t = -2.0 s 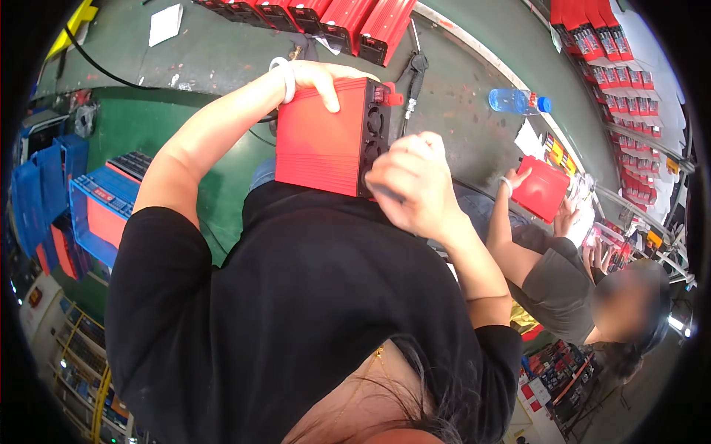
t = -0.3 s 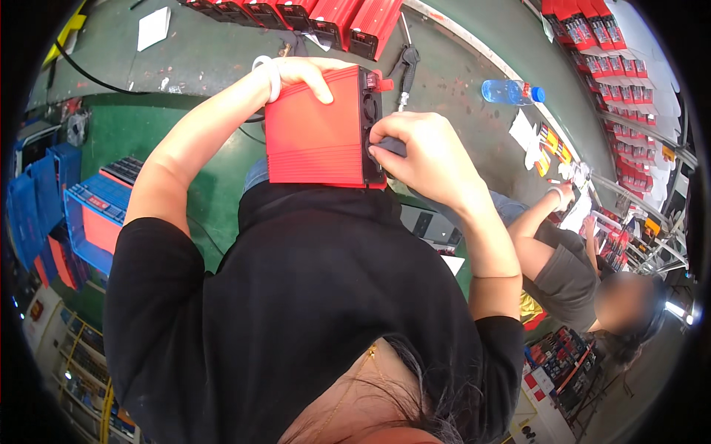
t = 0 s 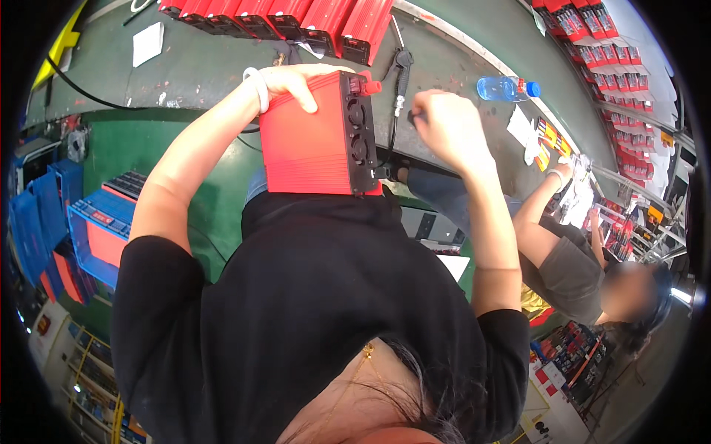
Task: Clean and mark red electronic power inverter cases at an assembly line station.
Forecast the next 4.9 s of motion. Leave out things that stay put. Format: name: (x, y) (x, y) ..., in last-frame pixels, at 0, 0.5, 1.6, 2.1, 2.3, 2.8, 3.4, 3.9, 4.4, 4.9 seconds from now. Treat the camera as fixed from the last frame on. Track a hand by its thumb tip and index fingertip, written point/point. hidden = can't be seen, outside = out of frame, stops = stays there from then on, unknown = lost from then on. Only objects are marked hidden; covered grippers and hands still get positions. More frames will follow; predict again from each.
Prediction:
red power inverter: (319, 134) (318, 130) (315, 133) (310, 137) (310, 111) (302, 131) (305, 142) (308, 140) (309, 137) (294, 86)
dark gray wiping cloth: (416, 115) (383, 141) (386, 159) (418, 132) (427, 127) (381, 151) (377, 162) (386, 156) (405, 147) (434, 140)
left hand: (306, 111)/(358, 78) (303, 108)/(350, 77) (288, 115)/(345, 74) (291, 128)/(345, 71) (289, 118)/(346, 39) (288, 129)/(342, 61) (299, 138)/(342, 72) (303, 136)/(343, 72) (299, 133)/(337, 67) (261, 61)/(289, 22)
right hand: (416, 119)/(418, 114) (372, 150)/(369, 141) (377, 144)/(380, 137) (411, 119)/(415, 113) (419, 109)/(426, 103) (361, 151)/(360, 139) (361, 160)/(364, 152) (369, 154)/(374, 148) (383, 144)/(391, 138) (444, 110)/(448, 103)

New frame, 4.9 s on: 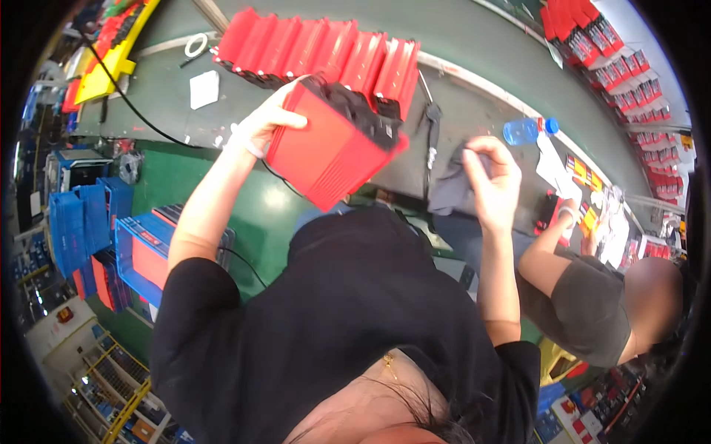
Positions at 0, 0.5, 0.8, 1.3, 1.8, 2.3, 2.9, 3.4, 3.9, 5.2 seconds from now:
red power inverter: (333, 142) (319, 88) (327, 84) (328, 92) (304, 130) (259, 169) (193, 230) (174, 232) (191, 247) (221, 228)
dark gray wiping cloth: (453, 185) (424, 158) (406, 154) (449, 142) (435, 125) (451, 168) (371, 211) (323, 210) (307, 247) (339, 220)
black air blow gun: (432, 117) (432, 117) (432, 117) (432, 117) (433, 116) (450, 155) (337, 184) (291, 198) (289, 231) (322, 203)
left hand: (304, 120)/(326, 86) (270, 86)/(314, 75) (275, 82)/(323, 73) (278, 94)/(314, 86) (254, 156)/(281, 140) (220, 184)/(244, 163) (184, 232)/(181, 192) (197, 233)/(166, 216) (215, 246)/(187, 231) (212, 240)/(232, 226)
right hand: (459, 157)/(463, 151) (431, 137)/(433, 127) (410, 135)/(412, 124) (444, 113)/(452, 119) (426, 130)/(444, 126) (449, 152)/(442, 139) (347, 205)/(342, 197) (311, 224)/(325, 217) (301, 236)/(317, 231) (322, 218)/(329, 214)

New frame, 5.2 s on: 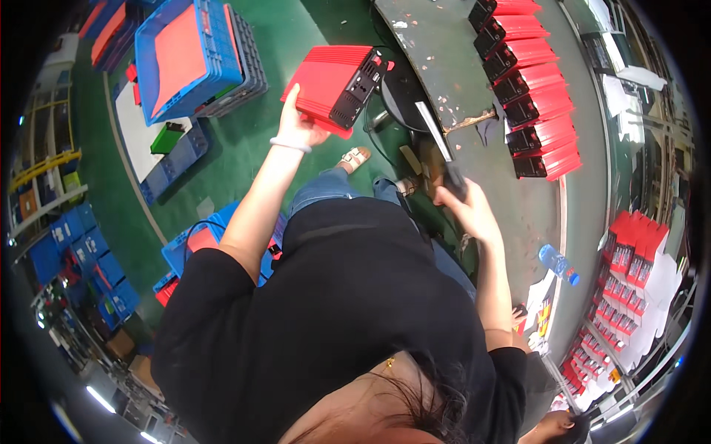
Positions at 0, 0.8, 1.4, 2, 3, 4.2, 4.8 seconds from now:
red power inverter: (337, 87) (499, 132) (580, 226) (572, 261) (541, 320) stops
red power inverter: (547, 163) (547, 163) (547, 163) (547, 163) (546, 157) (486, 204) (473, 203)
dark gray wiping cloth: (449, 200) (511, 223) (508, 213) (488, 274) hidden (513, 234) (497, 233)
black air blow gun: (453, 175) (530, 210) (532, 195) stops
left hand: (296, 82)/(323, 91) (403, 85)/(426, 96) (502, 127)/(501, 142) (532, 194)/(522, 196) (487, 206)/(483, 205) (466, 211)/(487, 161) (450, 215)/(470, 166)
right hand: (441, 186)/(442, 186) (529, 205)/(520, 201) (537, 202)/(525, 198) (521, 265)/(510, 246) (552, 157)/(552, 164) (509, 230)/(511, 222) (492, 227)/(494, 218)

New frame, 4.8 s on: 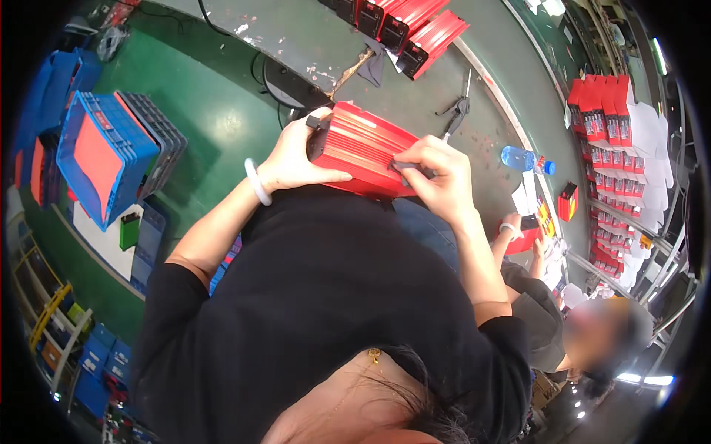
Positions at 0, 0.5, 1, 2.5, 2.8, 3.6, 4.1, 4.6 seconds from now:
red power inverter: (368, 152) (372, 157) (359, 160) (376, 164) (370, 160) (351, 79) (351, 49) (336, 47)
dark gray wiping cloth: (409, 168) (456, 156) (377, 162) (440, 191) (372, 131) (443, 84) (337, 154) (433, 120)
left hand: (349, 176)/(347, 119) (345, 187)/(347, 122) (353, 191)/(350, 136) (356, 190)/(352, 139) (362, 185)/(357, 132) (305, 67)/(330, 76) (302, 45)/(329, 53) (281, 50)/(315, 48)
right hand: (401, 164)/(395, 154) (447, 149)/(451, 139) (387, 184)/(379, 174) (443, 181)/(442, 173) (388, 153)/(382, 141) (440, 81)/(445, 77) (342, 168)/(339, 161) (444, 114)/(460, 125)

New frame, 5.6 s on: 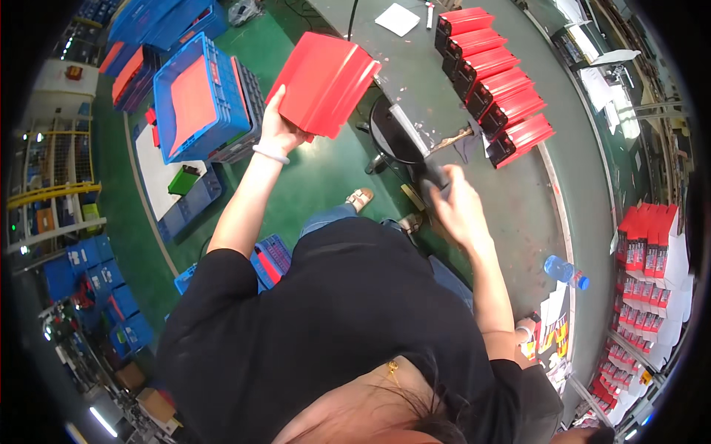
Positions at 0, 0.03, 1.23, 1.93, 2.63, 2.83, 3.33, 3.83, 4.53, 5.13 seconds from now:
red power inverter: (323, 84) (316, 86) (311, 143) (300, 137) (368, 152) (398, 150) (424, 166) (430, 194) (428, 193) (427, 199)
dark gray wiping cloth: (433, 189) (427, 194) (399, 209) (397, 212) (507, 227) (510, 217) (462, 200) (467, 231) (487, 205) (469, 210)
black air blow gun: (433, 170) (418, 178) (400, 170) (397, 178) (530, 220) (517, 212) (525, 211) stops
left hand: (283, 86)/(305, 90) (279, 89)/(301, 92) (312, 160)/(304, 136) (300, 159)/(290, 137) (313, 151)/(338, 137) (331, 142)/(360, 133) (362, 148)/(387, 143) (372, 161)/(400, 159) (373, 157)/(403, 159) unknown
right hand: (435, 189)/(445, 175) (428, 200)/(436, 184) (401, 201)/(409, 177) (398, 204)/(401, 181) (516, 219)/(520, 221) (518, 220)/(527, 222) (457, 201)/(465, 183) (470, 218)/(475, 216) (499, 199)/(500, 194) (463, 226)/(470, 220)

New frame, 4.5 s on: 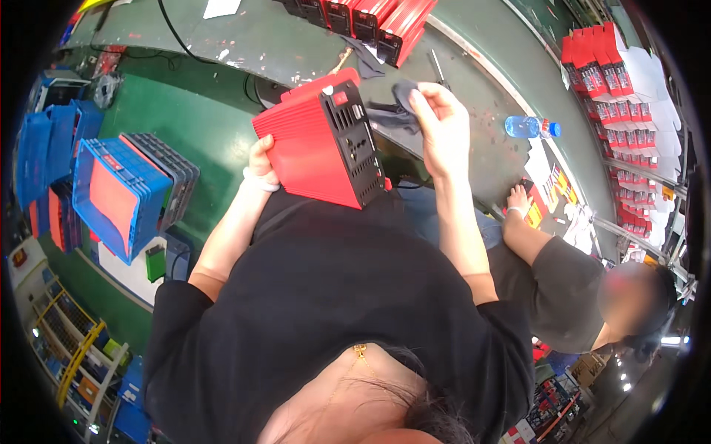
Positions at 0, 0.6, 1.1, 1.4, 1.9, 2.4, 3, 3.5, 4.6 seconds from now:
red power inverter: (322, 141) (324, 147) (326, 152) (326, 144) (335, 139) (369, 124) (443, 112) (489, 122) (524, 150)
red power inverter: (404, 30) (404, 30) (404, 30) (404, 30) (404, 30) (404, 30) (404, 30) (404, 30) (433, 73)
dark gray wiping cloth: (397, 111) (378, 129) (399, 143) (379, 156) (382, 147) (425, 137) hidden hidden hidden
right hand: (405, 97)/(404, 91) (383, 147)/(385, 138) (400, 143)/(404, 140) (385, 158)/(386, 153) (383, 150)/(387, 144) (429, 122)/(425, 123) (467, 130)/(443, 117) (501, 160)/(489, 165) (444, 65)/(439, 68)

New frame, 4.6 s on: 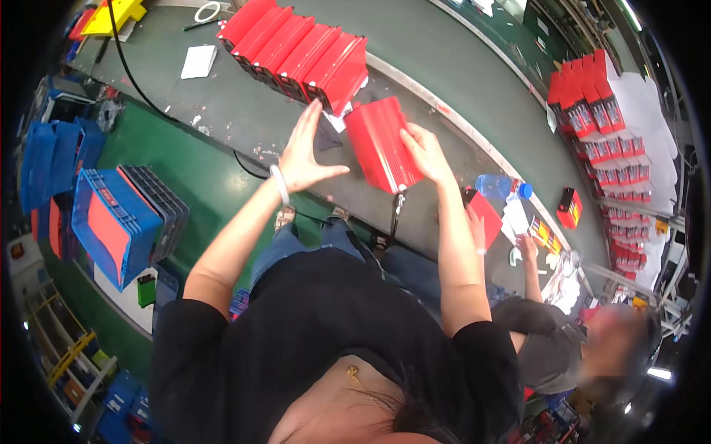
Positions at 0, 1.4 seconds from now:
red power inverter: (384, 144) (180, 216)
black air blow gun: (399, 200) (265, 225)
left hand: (344, 170)/(323, 106) (182, 235)/(163, 223)
right hand: (399, 132)/(396, 133) (271, 246)/(282, 243)

